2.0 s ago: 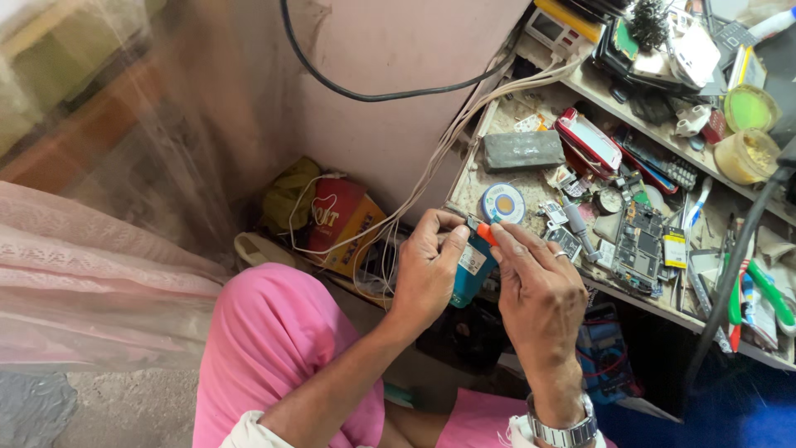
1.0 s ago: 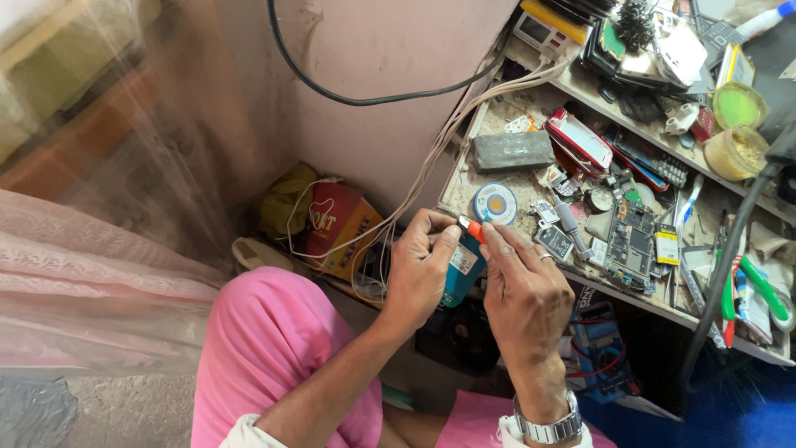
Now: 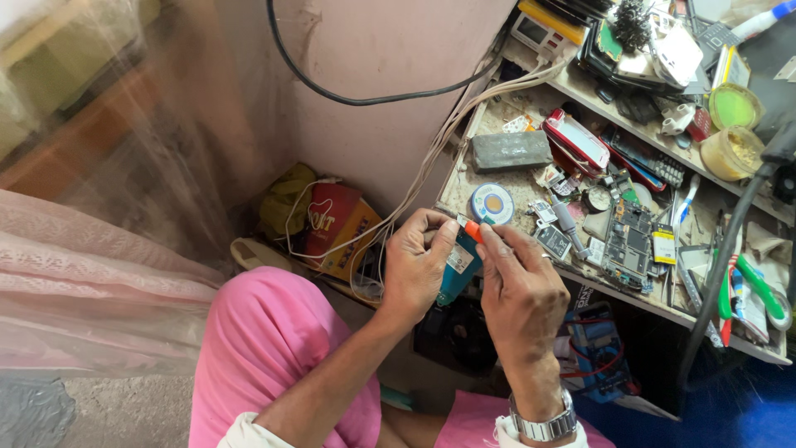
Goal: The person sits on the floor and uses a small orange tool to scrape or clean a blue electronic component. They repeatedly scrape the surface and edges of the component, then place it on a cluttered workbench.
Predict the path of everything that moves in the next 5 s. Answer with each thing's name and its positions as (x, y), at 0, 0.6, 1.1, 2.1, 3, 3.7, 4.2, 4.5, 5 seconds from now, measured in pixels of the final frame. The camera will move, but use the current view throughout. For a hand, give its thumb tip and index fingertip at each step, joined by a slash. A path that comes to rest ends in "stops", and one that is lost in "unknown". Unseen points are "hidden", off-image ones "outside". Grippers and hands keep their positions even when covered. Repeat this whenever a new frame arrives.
blue circuit board: (458, 266) (457, 267) (456, 267) (455, 268) (454, 268) (454, 270) (453, 272) (456, 288) (466, 307)
small orange cutter: (475, 231) (477, 231) (472, 231) (473, 236) (472, 236) (470, 235) (474, 234) (530, 264) (491, 286)
left hand: (452, 224)/(456, 228) (454, 224)/(457, 228) (453, 224)/(457, 228) (452, 226)/(455, 230) (450, 226)/(456, 229) (451, 227)/(454, 229) (451, 229)/(454, 231) (462, 247)/(461, 248) (469, 281)/(466, 270)
right hand: (483, 246)/(486, 227) (484, 244)/(488, 228) (478, 247)/(483, 227) (481, 251)/(484, 232) (480, 251)/(483, 234) (477, 250)/(482, 235) (483, 249)/(487, 235) (491, 255)/(499, 241) (478, 277)/(490, 264)

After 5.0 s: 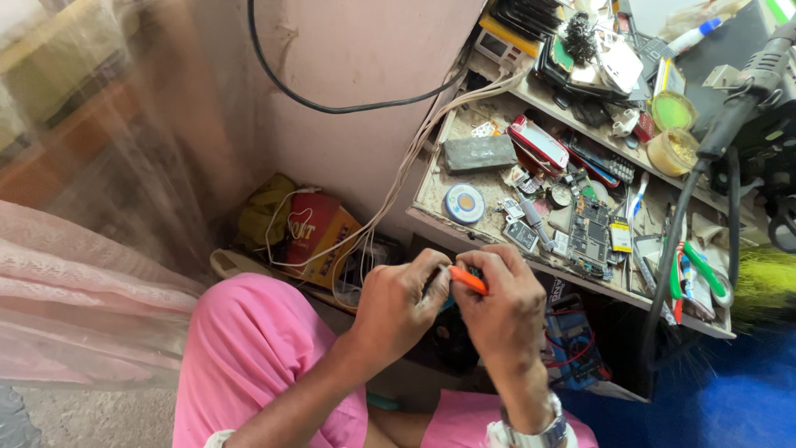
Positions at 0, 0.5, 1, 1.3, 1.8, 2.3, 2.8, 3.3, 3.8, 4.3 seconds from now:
blue circuit board: (446, 301) (430, 316) (440, 327) (437, 339) (433, 348) (429, 361) (431, 358) (430, 347) (439, 342) hidden
small orange cutter: (469, 280) (494, 277) (511, 277) (520, 280) (516, 300) (516, 333) (509, 344) (523, 336) (530, 319) (521, 332)
left hand: (448, 277)/(445, 266) (446, 278)/(447, 276) (452, 289)/(456, 291) (452, 302)/(458, 302) (450, 314)/(456, 313) (451, 325)/(456, 326) (452, 325)/(458, 325) (447, 311)/(450, 314) (448, 310)/(446, 310) (455, 333)/(455, 317)
right hand: (456, 272)/(467, 259) (466, 275)/(465, 279) (472, 284)/(465, 291) (479, 296)/(473, 306) (471, 314)/(469, 323) (464, 334)/(469, 327) (466, 323)/(472, 320) (487, 327)/(491, 331) (483, 318)/(481, 314) (467, 326)/(472, 311)

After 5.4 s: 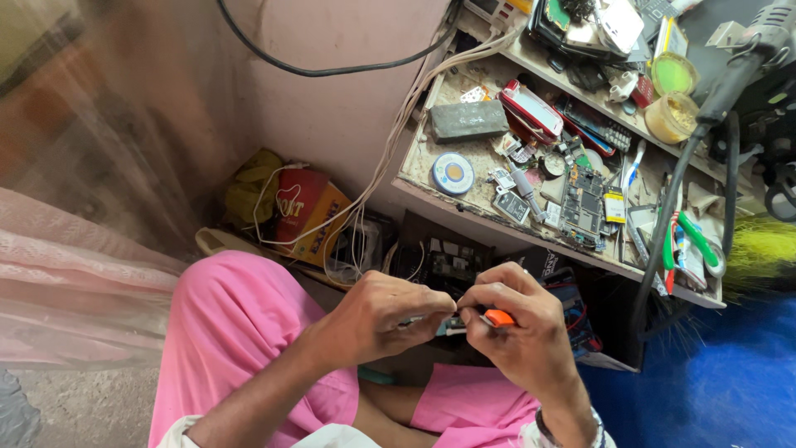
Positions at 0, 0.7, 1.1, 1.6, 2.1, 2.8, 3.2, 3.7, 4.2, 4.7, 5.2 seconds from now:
blue circuit board: (445, 326) (432, 337) (430, 338) (427, 342) (426, 344) (442, 328) (426, 330) (431, 310) (365, 296) (314, 324) (307, 312)
small orange cutter: (499, 319) (504, 313) (512, 306) (486, 310) (486, 305) (483, 284) (499, 280) (508, 309) (384, 402) (343, 388) (365, 363)
left hand: (438, 326)/(447, 308) (441, 315)/(440, 304) (440, 311)/(440, 304) (439, 316)/(443, 306) (441, 318)/(445, 308) (436, 323)/(444, 310) (443, 309)/(442, 295) (445, 288)/(439, 274) (341, 312)/(342, 294) (316, 346)/(314, 325) (320, 339)/(316, 318)
right hand: (468, 313)/(466, 298) (465, 312)/(465, 302) (469, 315)/(468, 306) (459, 311)/(464, 309) (461, 311)/(465, 311) (460, 308)/(459, 313) (462, 300)/(462, 308) (460, 313)/(462, 304) (375, 335)/(384, 332) (312, 373)/(322, 347) (328, 348)/(329, 337)

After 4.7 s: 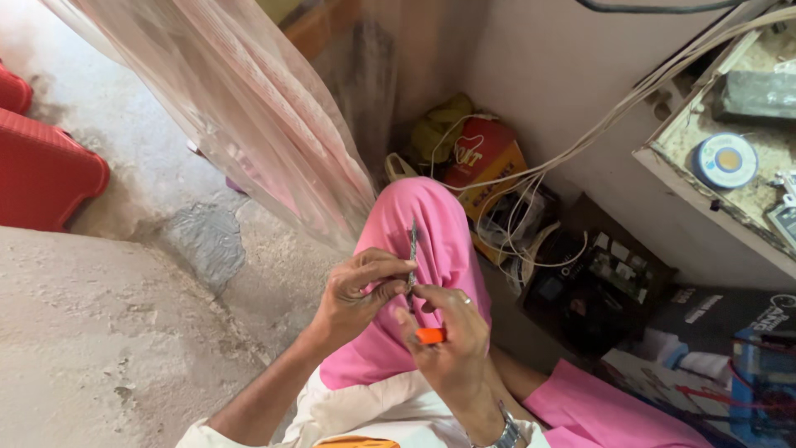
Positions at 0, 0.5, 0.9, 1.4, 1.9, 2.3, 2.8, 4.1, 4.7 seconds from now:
blue circuit board: (412, 264) (407, 250) (403, 252) (400, 253) stops
small orange cutter: (430, 336) (457, 319) (461, 312) (462, 312) (454, 311) (450, 315) (442, 313) (437, 303) (448, 295)
left hand: (405, 289)/(411, 265) (414, 281)/(418, 258) (413, 283)/(414, 266) (408, 286)/(407, 271) (401, 296)/(406, 276) (401, 298)/(404, 276) (400, 295)/(401, 279) (387, 288)/(381, 284) (381, 296)/(380, 283)
right hand: (400, 312)/(419, 289) (419, 292)/(424, 282) (420, 291)/(425, 282) (420, 294)/(421, 284) (413, 293)/(416, 286) (411, 290)/(416, 284) (409, 291)/(414, 286) (402, 289)/(405, 285) (410, 283)/(407, 278)

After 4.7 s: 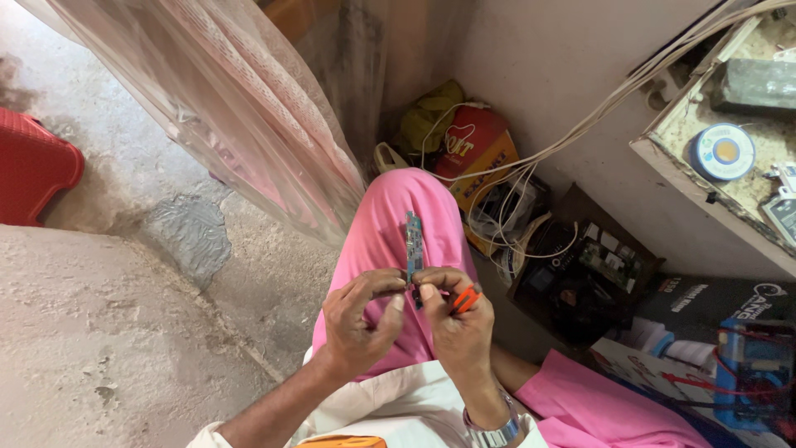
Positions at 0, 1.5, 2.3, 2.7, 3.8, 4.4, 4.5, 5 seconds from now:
blue circuit board: (414, 254) (482, 358) (485, 364) (483, 364) (491, 364) (470, 343) stops
small orange cutter: (464, 300) (564, 366) (567, 353) (564, 351) (557, 342) (543, 359) (518, 349) (509, 339)
left hand: (395, 296)/(396, 283) (472, 316)/(476, 311) (474, 307)/(476, 322) (477, 316)/(477, 323) (479, 321)/(481, 328) (481, 321)/(485, 308) (482, 322)/(487, 311) (481, 322)/(487, 321)
right hand: (426, 285)/(423, 280) (522, 339)/(513, 342) (523, 335)/(518, 349) (522, 335)/(517, 348) (524, 331)/(503, 336) (530, 357)/(515, 334) (516, 360)/(508, 337) (504, 350)/(514, 326)

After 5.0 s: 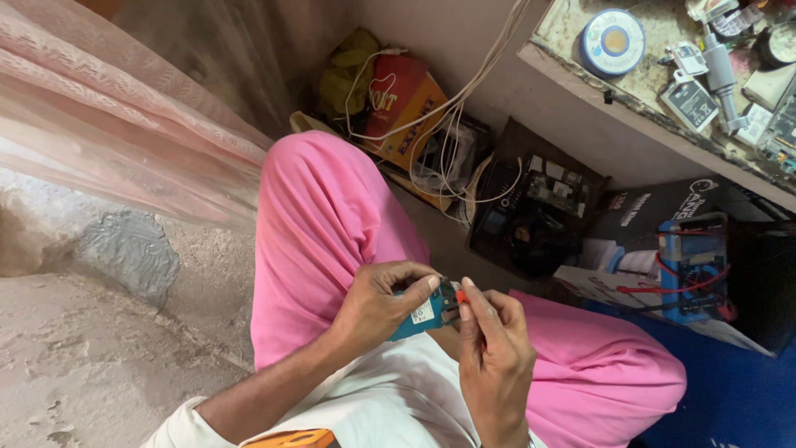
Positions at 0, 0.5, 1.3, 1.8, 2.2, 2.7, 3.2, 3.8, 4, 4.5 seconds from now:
blue circuit board: (424, 312) (422, 315) (420, 322) (414, 322) (410, 305) (429, 291) (429, 296) stops
small orange cutter: (461, 296) (455, 298) (476, 305) (508, 297) (511, 289) (516, 284) (454, 279) stops
left hand: (434, 283)/(442, 281) (431, 286)/(432, 284) (427, 285)/(427, 290) (416, 290)/(423, 284) (411, 273)/(416, 256) (429, 260)/(436, 257) (433, 266)/(430, 266) (433, 266)/(430, 268) stops
right hand: (459, 308)/(464, 281) (457, 306)/(461, 285) (450, 300)/(465, 283) (491, 296)/(487, 282) (488, 283)/(490, 266) (504, 280)/(525, 247) (452, 286)/(459, 259) stops

